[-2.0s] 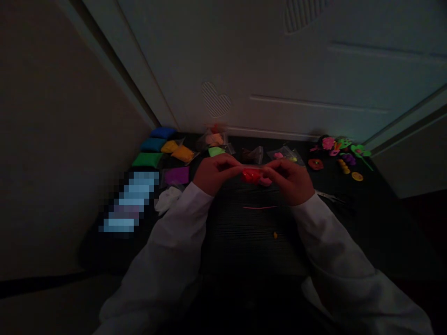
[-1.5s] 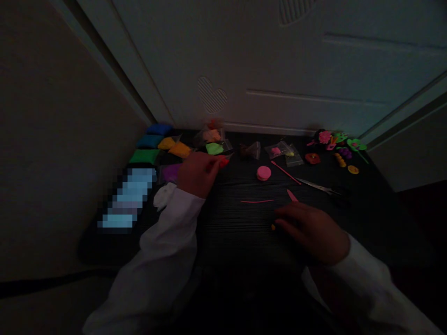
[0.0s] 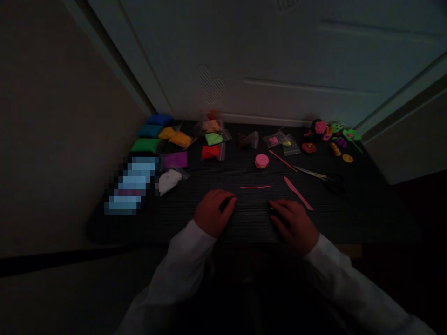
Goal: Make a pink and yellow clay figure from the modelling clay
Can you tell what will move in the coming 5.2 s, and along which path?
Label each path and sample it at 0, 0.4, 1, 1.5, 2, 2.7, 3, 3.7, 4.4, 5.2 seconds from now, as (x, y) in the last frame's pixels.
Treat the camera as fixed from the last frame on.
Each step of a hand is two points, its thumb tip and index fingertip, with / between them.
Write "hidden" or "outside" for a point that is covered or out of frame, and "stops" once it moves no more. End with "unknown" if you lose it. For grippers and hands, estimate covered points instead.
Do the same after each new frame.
left hand: (235, 201)/(236, 197) (235, 200)/(236, 197) (236, 200)/(236, 197) (236, 201)/(236, 198) (236, 200)/(235, 197) (236, 201)/(236, 198) (236, 201)/(236, 199) (236, 201)/(236, 198) (236, 201)/(236, 198) (257, 203)/(257, 188)
right hand: (274, 217)/(268, 202) (264, 217)/(260, 204) (270, 229)/(262, 205) (271, 234)/(262, 207) (272, 228)/(265, 203) (271, 223)/(267, 198) (274, 210)/(274, 197) (279, 212)/(279, 211) (268, 215)/(270, 214) (260, 203)/(258, 186)

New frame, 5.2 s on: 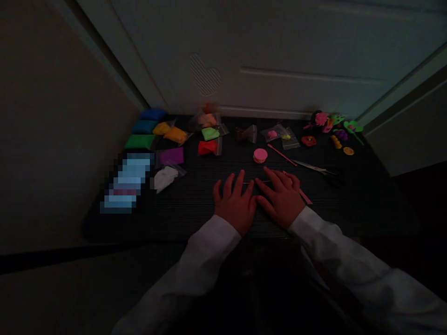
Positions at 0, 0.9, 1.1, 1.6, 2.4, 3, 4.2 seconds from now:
left hand: (255, 198)/(255, 183) (256, 198)/(251, 181) (256, 199)/(247, 182) (257, 201)/(247, 182) (238, 185)/(240, 184) (235, 179)/(235, 176) (230, 178)/(231, 175)
right hand: (258, 198)/(256, 181) (260, 199)/(260, 180) (261, 199)/(262, 181) (261, 200)/(261, 183) (268, 185)/(267, 184) (270, 225)/(261, 198) (269, 236)/(255, 209)

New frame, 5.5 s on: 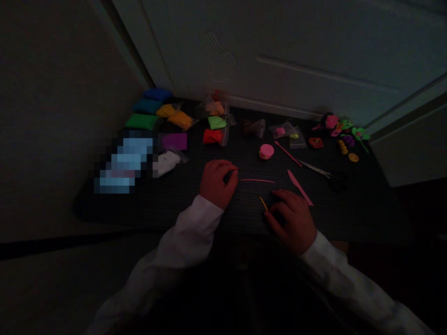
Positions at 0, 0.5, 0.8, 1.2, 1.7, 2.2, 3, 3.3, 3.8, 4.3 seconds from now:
small piece of yellow clay: (265, 206) hidden hidden hidden hidden (263, 200) (264, 201) (262, 200) (264, 200) (263, 197)
right hand: (269, 215)/(271, 211) (262, 228)/(262, 196) (257, 231)/(259, 198) (251, 235)/(254, 201) (253, 234)/(256, 201) (256, 227)/(260, 198) (258, 226)/(261, 198) (258, 228)/(260, 199) (259, 225)/(261, 198) (263, 224)/(266, 195)

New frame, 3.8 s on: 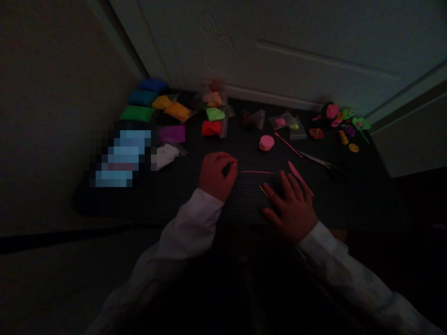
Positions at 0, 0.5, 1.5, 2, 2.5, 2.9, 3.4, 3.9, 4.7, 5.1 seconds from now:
small piece of yellow clay: (264, 192) (262, 188) (256, 193) (263, 190) (264, 189) (266, 189) (264, 188) (267, 193) (274, 190) (274, 190)
right hand: (259, 216)/(261, 189) (264, 215)/(266, 187) (257, 222)/(258, 193) (265, 222)/(266, 194) (266, 220)/(267, 194) (267, 220)/(268, 193) (266, 219)/(267, 193) (273, 227)/(272, 200) (276, 223)/(277, 197) (282, 217)/(283, 192)

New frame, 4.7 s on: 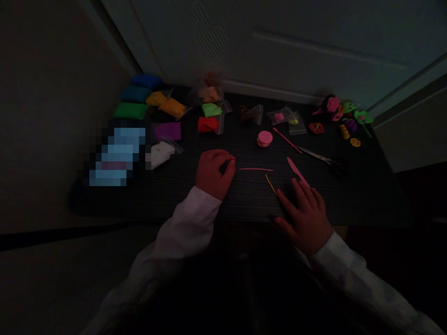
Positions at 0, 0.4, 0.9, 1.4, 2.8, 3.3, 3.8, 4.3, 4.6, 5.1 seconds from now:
small piece of yellow clay: (272, 187) (273, 187) (270, 184) (267, 182) (265, 190) (258, 188) (241, 175) (250, 188) (249, 185) (240, 188)
left hand: (232, 162)/(234, 159) (233, 162)/(234, 159) (233, 162)/(234, 160) (233, 162)/(235, 160) (256, 190)/(256, 189) (250, 191)/(251, 187) (251, 193)/(256, 187) (228, 185)/(232, 180) stops
right hand: (274, 220)/(276, 194) (281, 214)/(282, 189) (273, 215)/(273, 189) (271, 216)/(272, 190) (280, 198)/(279, 193) (278, 199)/(277, 191) (278, 200)/(276, 191) (262, 212)/(263, 186) (251, 219)/(253, 189) (248, 225)/(247, 195)

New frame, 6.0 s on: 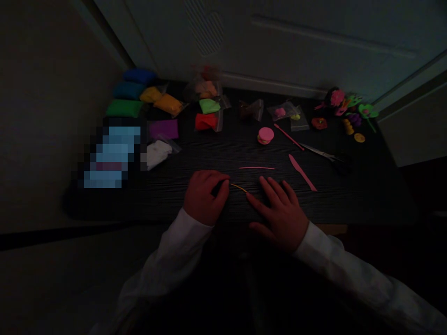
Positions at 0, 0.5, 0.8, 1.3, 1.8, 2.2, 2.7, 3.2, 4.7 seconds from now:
small piece of yellow clay: (240, 187) (243, 181) (243, 181) (243, 181) (246, 184) (249, 187) (250, 182) (247, 184) hidden
right hand: (252, 225)/(248, 195) (249, 216)/(246, 187) unknown

